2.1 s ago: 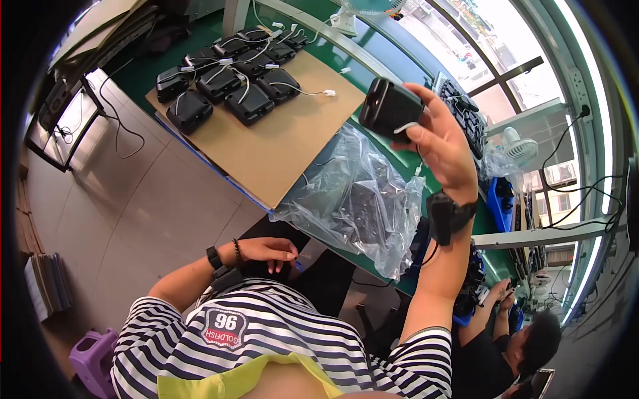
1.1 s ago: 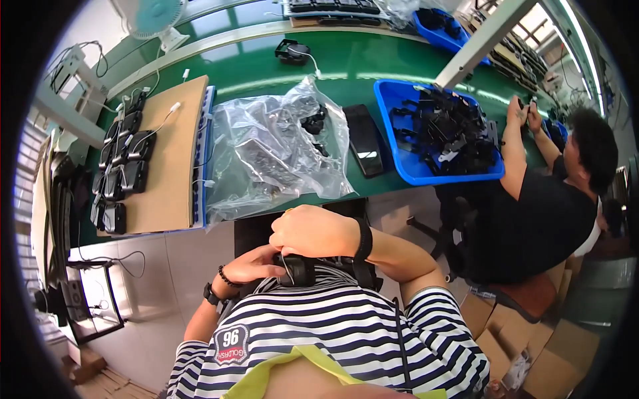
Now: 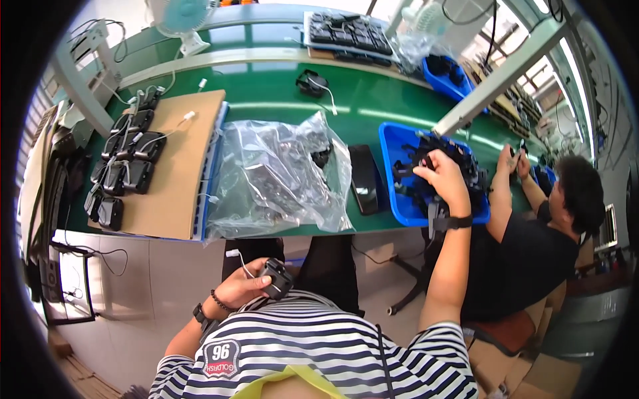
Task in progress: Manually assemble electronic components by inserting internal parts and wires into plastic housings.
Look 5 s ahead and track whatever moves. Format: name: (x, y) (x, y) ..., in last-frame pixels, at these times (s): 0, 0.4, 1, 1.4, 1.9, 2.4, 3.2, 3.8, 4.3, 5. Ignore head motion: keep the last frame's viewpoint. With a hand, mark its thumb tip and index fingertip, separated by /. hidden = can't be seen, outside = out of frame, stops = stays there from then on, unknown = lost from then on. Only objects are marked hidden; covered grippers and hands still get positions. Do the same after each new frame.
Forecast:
black plastic housing with white wire: (277, 278) (280, 274) (286, 266) (290, 258) (272, 263) (281, 262) (281, 261) (284, 274) (264, 279) (280, 273)
black metal bracket: (425, 163) (459, 148) (316, 278) (304, 267) (299, 272) (293, 278) (297, 272) (294, 292) (273, 296) (291, 289)
left hand: (268, 278)/(279, 267) (274, 272)/(283, 260) (283, 261)/(291, 256) (280, 257)/(286, 245) (270, 257)/(277, 248) (273, 259)/(283, 251) (280, 263)/(281, 254) (283, 277)/(289, 263) (259, 277)/(267, 264) (284, 279)/(285, 264)
right hand: (418, 169)/(425, 165) (460, 156)/(458, 145) (338, 275)/(328, 265) (315, 292)/(299, 279) (293, 298)/(283, 284) (301, 270)/(302, 256) (291, 282)/(298, 276) (351, 212)/(349, 208) (303, 183)/(308, 177) (322, 235)/(316, 221)

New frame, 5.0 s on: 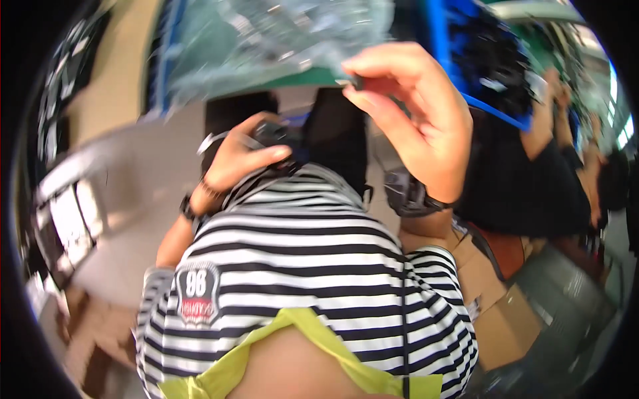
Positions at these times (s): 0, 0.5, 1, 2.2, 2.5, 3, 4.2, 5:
black plastic housing with white wire: (278, 143) (277, 144) (260, 145) (255, 139) (248, 125) (259, 133) (265, 151) (247, 133)
small black thumb screw: (354, 82) (292, 136) hidden hidden hidden hidden hidden hidden
left hand: (285, 151)/(284, 128) (295, 157)/(286, 132) (277, 161)/(275, 133) (273, 154)/(268, 125) (265, 143)/(259, 117) (275, 157)/(273, 127) (285, 170)/(276, 139) (265, 144)/(255, 122)
right hand: (355, 88)/(350, 63) (300, 138)/(292, 127) (280, 151)/(292, 140) (269, 144)/(284, 131) (264, 147)/(282, 130) (271, 152)/(289, 135) (273, 156)/(286, 142) (252, 129)/(258, 118)

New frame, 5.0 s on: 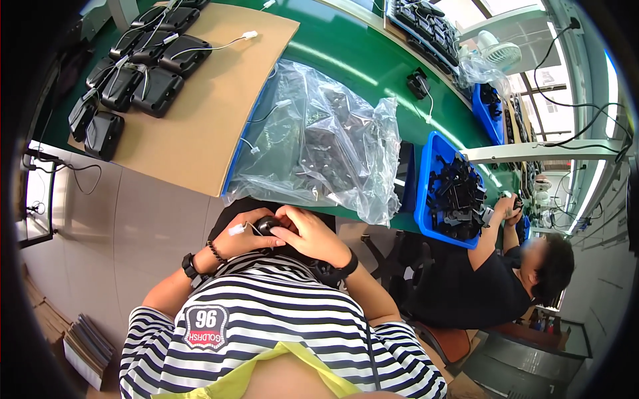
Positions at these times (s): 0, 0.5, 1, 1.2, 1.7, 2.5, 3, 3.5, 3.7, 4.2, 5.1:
black plastic housing with white wire: (268, 228) (280, 233) (302, 246) (306, 246) (312, 250) (304, 242) (277, 227) (297, 230) (308, 232) (324, 235) (318, 243)
left hand: (282, 244)/(275, 221) (295, 253)/(287, 233) (316, 266)/(309, 243) (323, 266)/(316, 244) (324, 270)/(317, 250) (314, 260)/(311, 239) (281, 241)/(278, 223) (307, 249)/(303, 230) (317, 252)/(315, 235) (335, 253)/(323, 239) (327, 263)/(322, 239)
right hand: (275, 228)/(281, 220) (288, 236)/(292, 227) (310, 248)/(314, 238) (315, 249)/(319, 240) (324, 256)/(325, 248) (311, 237)/(315, 228) (292, 234)/(290, 220) (303, 235)/(309, 226) (315, 241)/(318, 234) (330, 242)/(331, 232) (325, 250)/(326, 241)

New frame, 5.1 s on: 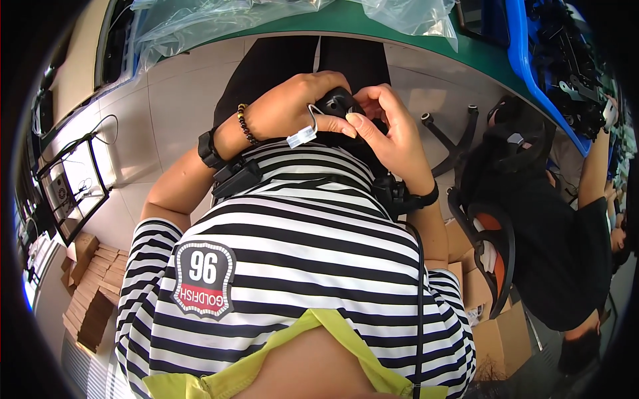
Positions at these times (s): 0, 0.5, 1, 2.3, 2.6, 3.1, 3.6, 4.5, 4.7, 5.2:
black plastic housing with white wire: (337, 105) (339, 102) (358, 100) (311, 106) (317, 105) (310, 106) (323, 100) (317, 104) stops
small black thumb screw: hidden hidden hidden hidden hidden outside (435, 95) (319, 105) (316, 104) (322, 102)
left hand: (352, 138)/(347, 98) (348, 132)/(346, 96) (340, 124)/(351, 110) (301, 111)/(322, 99) (306, 110)/(325, 98) (305, 110)/(320, 94) (314, 105)/(327, 96) stops
right hand: (350, 116)/(353, 101) (348, 114)/(351, 100) (365, 112)/(366, 96) outside outside outside (438, 109)/(439, 71) (328, 112)/(321, 102) (323, 112)/(317, 102) (328, 108)/(323, 98)

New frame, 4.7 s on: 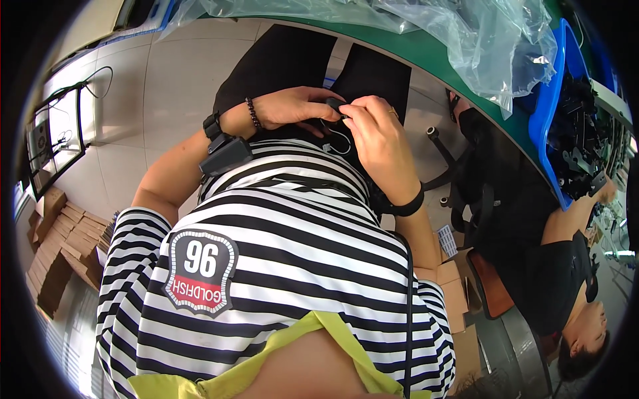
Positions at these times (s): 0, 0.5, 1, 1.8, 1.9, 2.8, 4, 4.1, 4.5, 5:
black plastic housing with white wire: (336, 107) (336, 108) (336, 108) (314, 112) (318, 108) (321, 99) (330, 129) (330, 131) (329, 129) (325, 134)
right hand: (348, 121)/(346, 111) (354, 120)/(353, 109) (350, 122)/(353, 112) (322, 114)/(339, 111) (324, 109)/(342, 105) (326, 109)/(338, 99) (339, 130)/(344, 119) (341, 129)/(345, 119) (338, 130)/(343, 121) (336, 132)/(342, 121)

